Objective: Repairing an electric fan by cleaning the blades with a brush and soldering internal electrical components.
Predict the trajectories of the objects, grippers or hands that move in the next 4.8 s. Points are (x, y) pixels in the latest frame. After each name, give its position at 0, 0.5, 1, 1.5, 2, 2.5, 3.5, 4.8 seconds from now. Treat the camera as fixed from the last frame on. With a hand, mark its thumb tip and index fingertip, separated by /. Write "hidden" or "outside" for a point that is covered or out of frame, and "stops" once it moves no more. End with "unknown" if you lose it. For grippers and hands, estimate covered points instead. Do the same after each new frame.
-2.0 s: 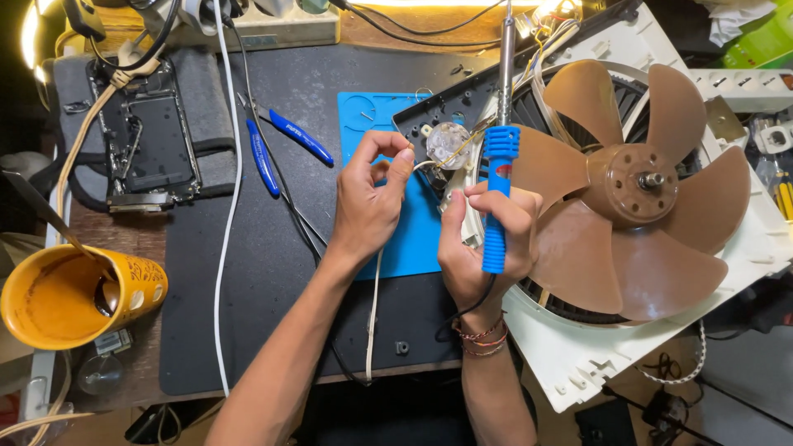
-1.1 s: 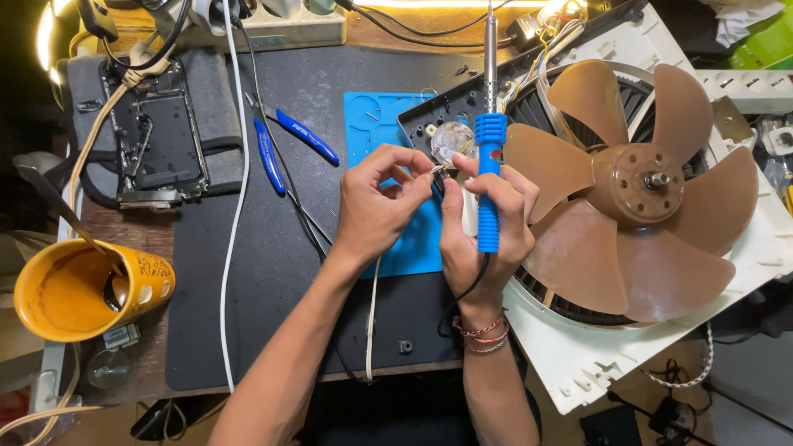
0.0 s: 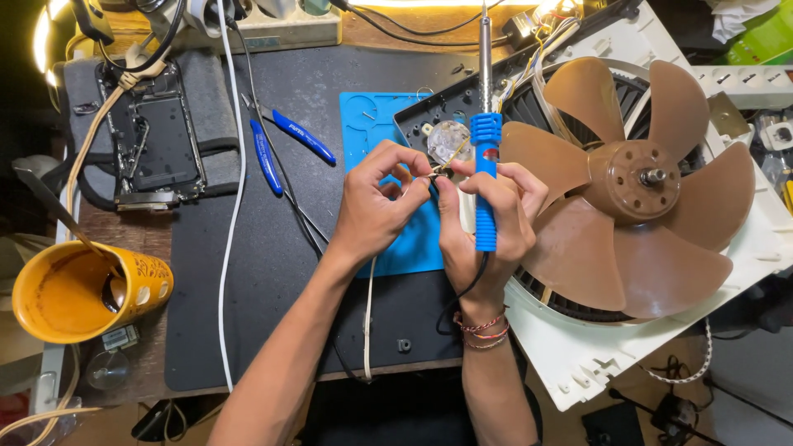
blue-handled soldering iron: (486, 130) (482, 133) (473, 136) (511, 135) (503, 133) (515, 191) (564, 256) (519, 252)
left hand: (424, 179)/(429, 171) (424, 180)/(428, 171) (423, 180)/(427, 171) (397, 159)/(398, 152) (408, 169)/(410, 161) (407, 170)/(416, 164) (420, 171)/(423, 171) (416, 174)/(423, 171)
right hand: (441, 174)/(459, 187) (445, 175)/(456, 187) (444, 172)/(450, 187) (468, 175)/(482, 189) (458, 184)/(475, 184) (507, 266)/(498, 258) (610, 301)/(587, 278) (550, 294)/(549, 278)

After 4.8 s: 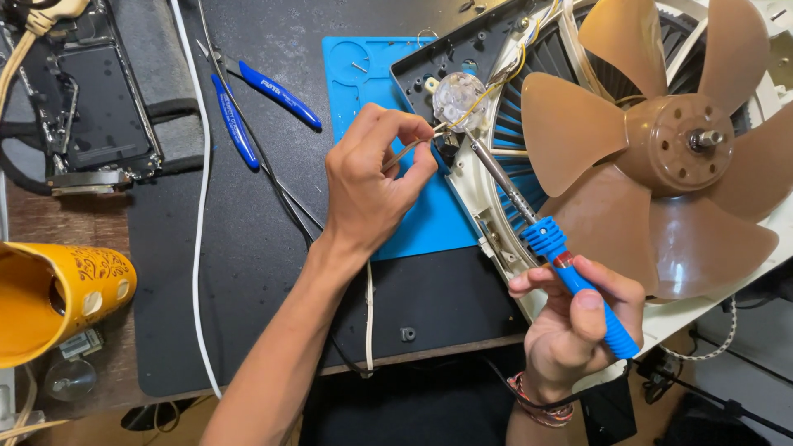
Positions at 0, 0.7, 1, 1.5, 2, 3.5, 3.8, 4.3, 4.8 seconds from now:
blue-handled soldering iron: (545, 238) (530, 237) (526, 239) (522, 238) (522, 238) (528, 243) (529, 243) (554, 223) (569, 225)
cream two-core power cord: (369, 282) (369, 282) (367, 283) (365, 285) (363, 286) (360, 289) (358, 291) (356, 296) (351, 298)
left hand: (421, 144)/(430, 142) (417, 143)/(425, 144) (414, 144)/(423, 146) (413, 146)/(420, 148) (411, 149)/(420, 146) (412, 151)/(425, 146) (416, 151)/(425, 148) (414, 149)/(419, 141) (410, 148)/(412, 144)
right hand: (584, 291)/(580, 269) (562, 290)/(560, 261) (551, 292)/(554, 265) (550, 291)/(552, 264) (552, 290)/(554, 263) (553, 300)/(560, 271) (554, 299)/(562, 266) (600, 277)/(598, 253) (613, 251)/(628, 252)

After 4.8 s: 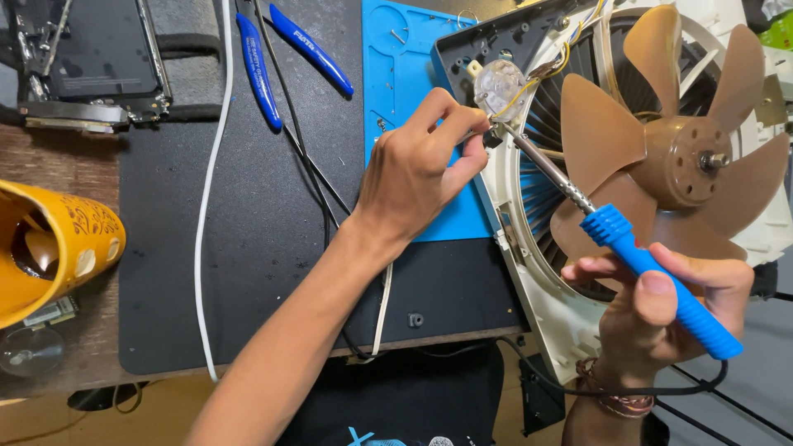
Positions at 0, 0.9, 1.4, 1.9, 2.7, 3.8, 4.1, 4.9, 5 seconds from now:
left hand: (468, 132)/(476, 129) (461, 130)/(472, 132) (464, 132)/(469, 137) (462, 133)/(465, 142) (459, 136)/(464, 140) (468, 151)/(482, 154) (463, 156)/(474, 164) (445, 130)/(455, 143) (446, 130)/(455, 143)
right hand: (657, 257)/(657, 259) (651, 257)/(659, 257) (654, 251)/(658, 249) (652, 253)/(655, 249) (643, 256)/(650, 253) (651, 254)/(654, 255) (663, 263)/(665, 256) (674, 262)/(670, 248) (670, 263)/(669, 247)

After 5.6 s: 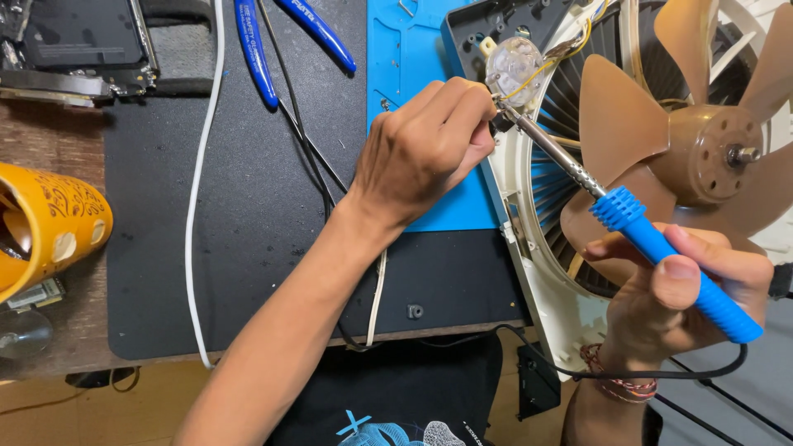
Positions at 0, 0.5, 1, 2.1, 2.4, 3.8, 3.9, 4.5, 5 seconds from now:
blue-handled soldering iron: (618, 209) (619, 212) (611, 211) (611, 212) (612, 212) (600, 222) (601, 223) (620, 218) (665, 216)
right hand: (676, 250)/(678, 238) (679, 258)/(682, 245) (672, 257)/(673, 242) (672, 257)/(671, 242) (673, 261)/(669, 246) (650, 261)/(649, 257) (647, 255)/(652, 261) (639, 270)/(660, 256) (742, 261)/(704, 232)

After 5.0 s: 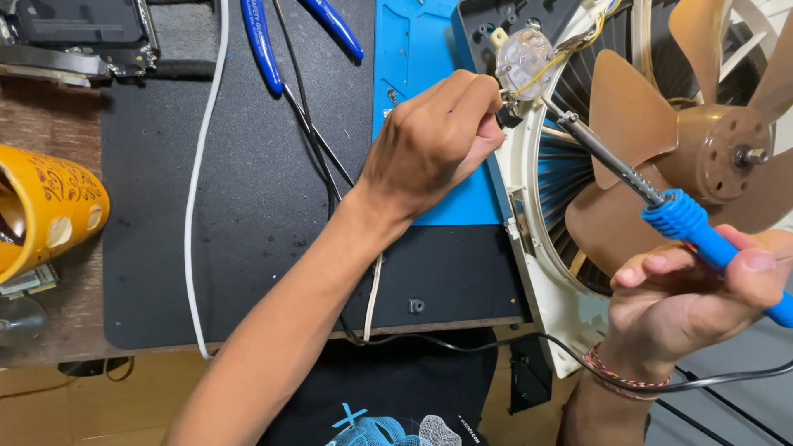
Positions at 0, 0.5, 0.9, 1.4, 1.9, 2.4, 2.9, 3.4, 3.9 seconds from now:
blue-handled soldering iron: (675, 216) (654, 214) (628, 225) (620, 242) (605, 247) (606, 245) (626, 235) (634, 224) (636, 221)
cream two-core power cord: (378, 270) (380, 270) (387, 276) (388, 277) (387, 277) (385, 277) (386, 290) (393, 295) (398, 293)
left hand: (466, 104)/(479, 122) (467, 106)/(481, 120) (479, 111)/(493, 118) (483, 115)/(494, 123) (483, 117)/(497, 125) (480, 116)/(491, 128) (482, 128)/(499, 131) (486, 123)/(508, 128) (486, 120)/(513, 127)
right hand: (753, 262)/(713, 232) (694, 275)/(696, 234) (664, 268)/(666, 234) (653, 285)/(641, 258) (630, 287)/(618, 270) (635, 286)/(623, 269) (664, 275)/(655, 246) (674, 263)/(664, 236) (681, 261)/(666, 233)

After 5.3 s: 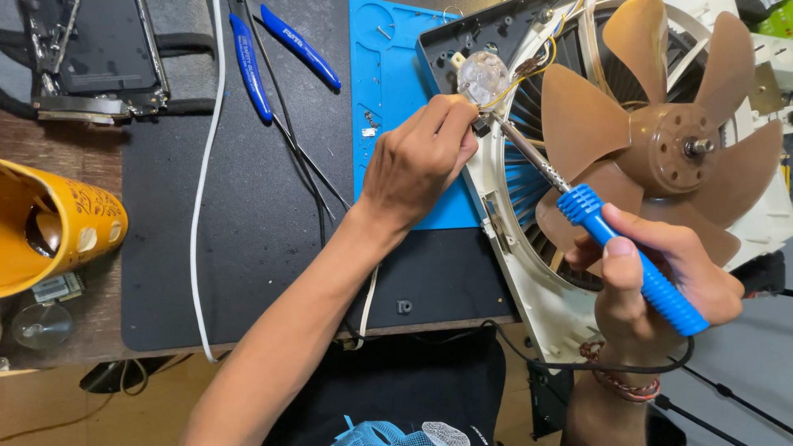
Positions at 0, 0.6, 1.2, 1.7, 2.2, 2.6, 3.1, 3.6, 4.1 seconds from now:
right hand: (620, 235)/(611, 211) (616, 228)/(602, 208) (622, 230)/(607, 217) (610, 221)/(610, 211) (617, 226)/(609, 210) (632, 218)/(616, 205) (630, 211)/(620, 200) (627, 212)/(616, 202) (620, 218)/(610, 201)

